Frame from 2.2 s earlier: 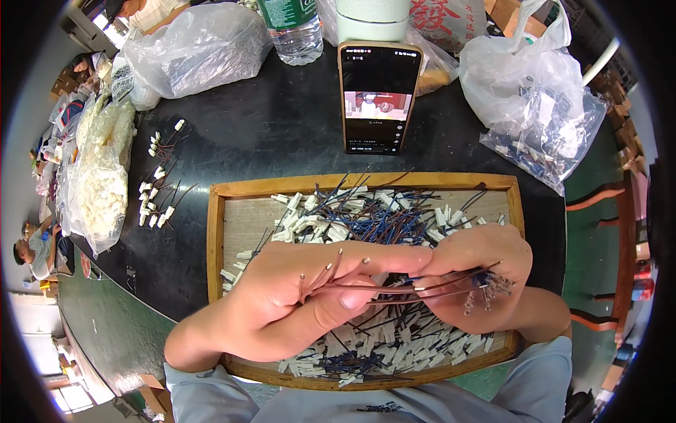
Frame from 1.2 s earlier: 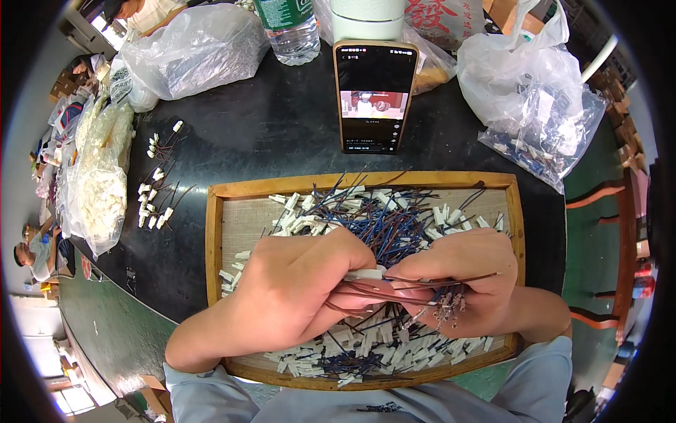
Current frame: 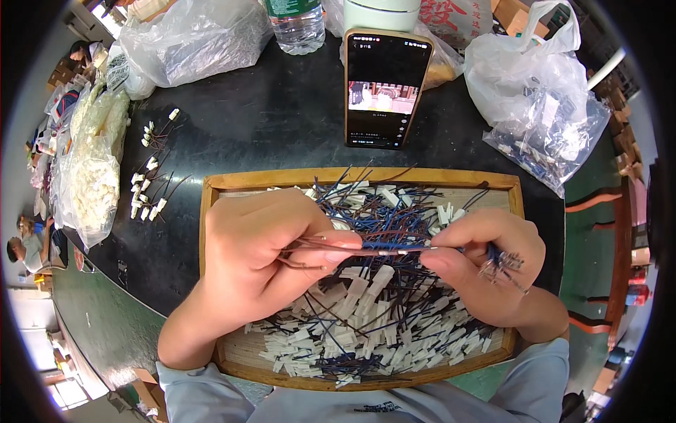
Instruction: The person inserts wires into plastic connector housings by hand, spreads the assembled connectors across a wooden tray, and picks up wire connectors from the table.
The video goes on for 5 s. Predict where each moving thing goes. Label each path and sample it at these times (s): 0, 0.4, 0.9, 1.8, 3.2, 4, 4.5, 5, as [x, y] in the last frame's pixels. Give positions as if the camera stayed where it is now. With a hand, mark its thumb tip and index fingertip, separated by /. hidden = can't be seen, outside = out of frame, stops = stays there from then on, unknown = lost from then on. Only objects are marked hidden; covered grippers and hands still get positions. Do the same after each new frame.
bundle of blue wires: [496, 258] [454, 258] [479, 268] [483, 271] [487, 277] [471, 276] [476, 250] [472, 255]
bunch of white connectors with brown wires: [322, 247] [256, 172] [310, 197] [326, 247] [342, 249] [356, 285] [281, 162] [360, 230]
left hand: [351, 251]/[327, 244] [248, 134]/[279, 142] [327, 185]/[326, 203] [375, 282]/[357, 258] [386, 279]/[374, 237] [378, 290]/[368, 254] [302, 167]/[328, 154] [365, 259]/[382, 188]
right hand: [423, 262]/[439, 245] [412, 276]/[418, 244] [424, 281]/[434, 269] [420, 275]/[427, 259] [419, 283]/[434, 257] [416, 288]/[417, 267] [420, 275]/[429, 245] [427, 267]/[430, 251]

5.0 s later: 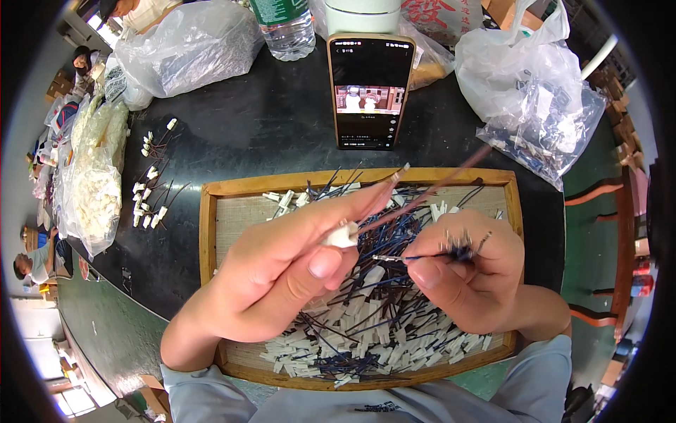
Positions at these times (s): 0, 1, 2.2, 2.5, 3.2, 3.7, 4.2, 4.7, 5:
bundle of blue wires: [459, 252] [441, 281] [450, 214] [433, 232] [460, 268] [446, 288] [492, 248] [434, 234] [446, 256]
bunch of white connectors with brown wires: [343, 231] [373, 274] [247, 152] [275, 174] [323, 247] [339, 274] [285, 182] [291, 184] [310, 224]
left hand: [345, 258]/[366, 189] [350, 284]/[381, 231] [235, 128]/[266, 112] [259, 150]/[297, 156] [344, 256]/[360, 220] [358, 284]/[375, 253] [272, 192]/[306, 190] [286, 188]/[316, 147] [328, 237]/[328, 199]
right hand: [414, 265]/[417, 249] [406, 282]/[399, 264] [433, 237]/[424, 227] [425, 252]/[427, 241] [414, 280]/[417, 258] [396, 282]/[395, 272] [420, 262]/[423, 239] [416, 259]/[429, 235] [410, 272]/[427, 258]

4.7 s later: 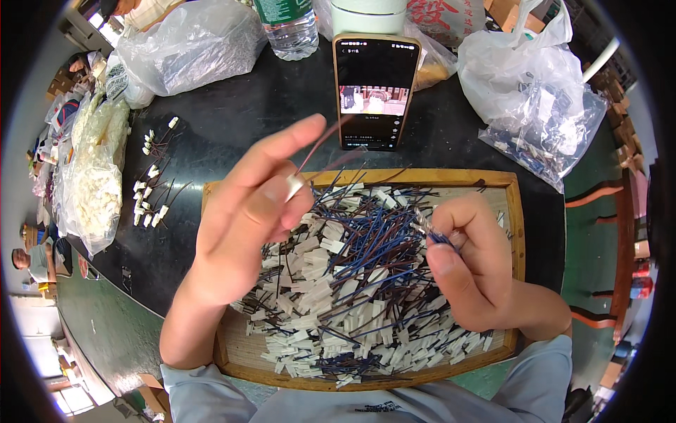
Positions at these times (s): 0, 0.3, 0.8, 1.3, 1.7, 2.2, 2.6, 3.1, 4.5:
bundle of blue wires: [436, 235] [448, 257] [445, 249] [445, 274] [444, 288] [477, 239] [455, 272] [459, 262] [470, 264]
bunch of white connectors with brown wires: [294, 184] [313, 224] [337, 225] [352, 254] [363, 272] [323, 244] [294, 185] [326, 211] [365, 266]
left hand: [290, 188]/[319, 147] [331, 237]/[331, 200] [339, 245]/[346, 200] [362, 283]/[357, 235] [372, 300]/[376, 255] [345, 257]/[319, 230] [301, 198]/[313, 158] [314, 231]/[334, 147] [352, 277]/[350, 246]
right hand: [419, 259]/[432, 235] [413, 272]/[429, 259] [416, 267]/[412, 256] [409, 271]/[403, 266] [406, 289]/[393, 270] [426, 253]/[426, 244] [402, 290]/[429, 276] [417, 271]/[431, 253] [416, 280]/[411, 270]

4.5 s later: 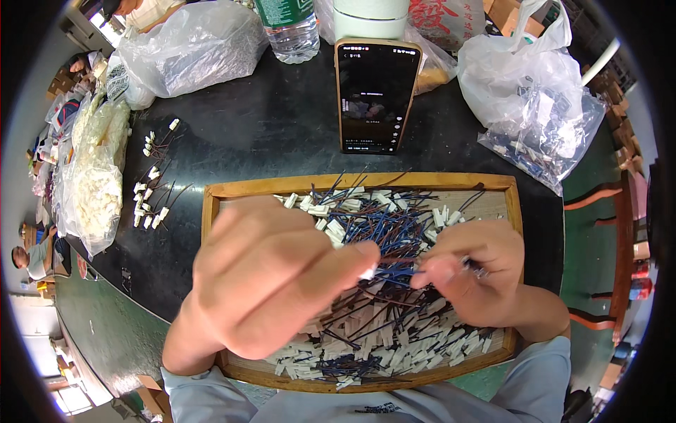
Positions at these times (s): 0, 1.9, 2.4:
pile of assembled white connectors with blue and brown wires: [360, 277] [481, 285] [460, 298]
left hand: [355, 279]/[354, 249] [511, 283]/[533, 222] [513, 291]/[538, 230]

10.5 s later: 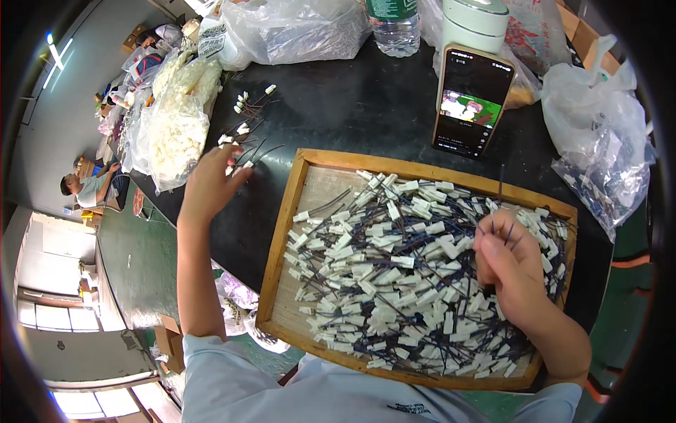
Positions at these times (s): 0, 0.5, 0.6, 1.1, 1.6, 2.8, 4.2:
bundle of blue wires: [496, 241] [497, 246] [497, 243] [497, 245] [491, 248] [490, 250] [484, 249]
small cluster of white connectors with brown wires: [231, 154] [229, 150] [227, 147] [218, 152] [224, 150] [213, 151] [227, 164]
left hand: [243, 164]/[238, 149] [264, 165]/[266, 149] [259, 163]/[260, 138] [215, 158]/[211, 150] [232, 155]/[221, 143] [218, 151]/[217, 149] [233, 169]/[226, 163]
right hand: [487, 237]/[479, 243] [485, 247]/[475, 253] [484, 247]/[474, 252] [485, 247]/[474, 252] [476, 251]/[470, 256] [476, 253]/[469, 257] [469, 256]/[467, 260]

